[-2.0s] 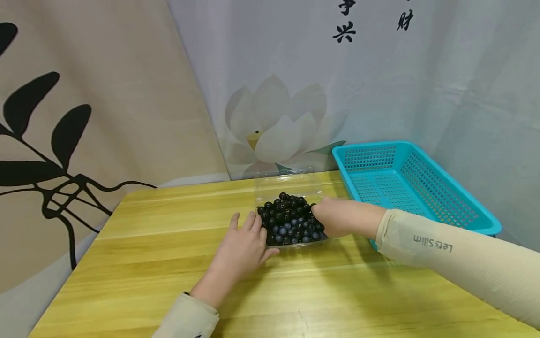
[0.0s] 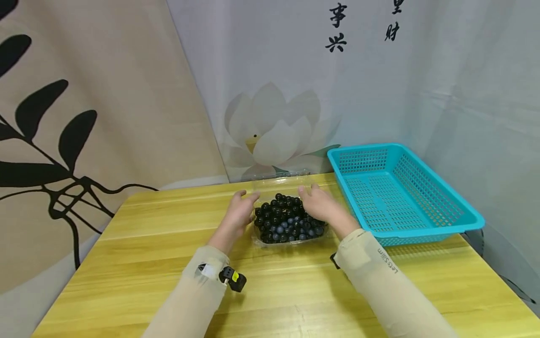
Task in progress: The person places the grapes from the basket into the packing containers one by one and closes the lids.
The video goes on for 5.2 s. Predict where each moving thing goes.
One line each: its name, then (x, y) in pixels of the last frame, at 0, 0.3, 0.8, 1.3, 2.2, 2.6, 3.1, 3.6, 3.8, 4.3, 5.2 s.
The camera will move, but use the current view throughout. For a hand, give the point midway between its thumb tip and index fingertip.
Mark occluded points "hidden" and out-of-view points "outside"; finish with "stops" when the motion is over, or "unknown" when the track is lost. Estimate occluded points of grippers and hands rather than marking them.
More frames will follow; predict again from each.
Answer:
clear plastic clamshell container: (289, 216) (287, 216) (278, 221) (274, 224) (274, 223) (274, 221) (275, 223) stops
bunch of dark grapes: (289, 221) (287, 221) (279, 225) (274, 228) stops
left hand: (246, 191) (243, 191) (233, 193) (224, 193) (218, 185) (214, 181) (217, 185) (228, 197) (230, 201) (236, 216) (236, 226)
right hand: (302, 184) (302, 187) (295, 194) (293, 196) (302, 183) (302, 178) (306, 176) (305, 199) (303, 205) (304, 210) (309, 222)

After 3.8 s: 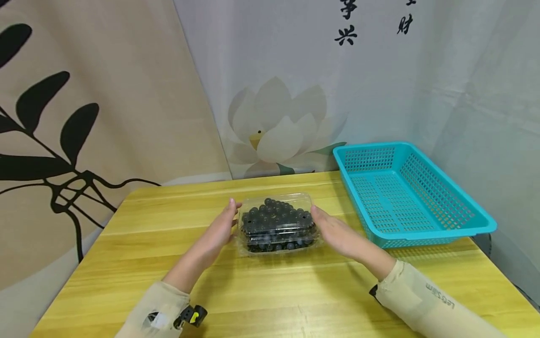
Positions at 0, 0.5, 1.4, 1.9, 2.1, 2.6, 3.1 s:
left hand: (233, 199) (239, 215) (239, 225) (239, 229) (239, 229) (238, 226) (238, 220)
right hand: (308, 204) (309, 209) (313, 222) (312, 224) (313, 224) (311, 219) (309, 213)

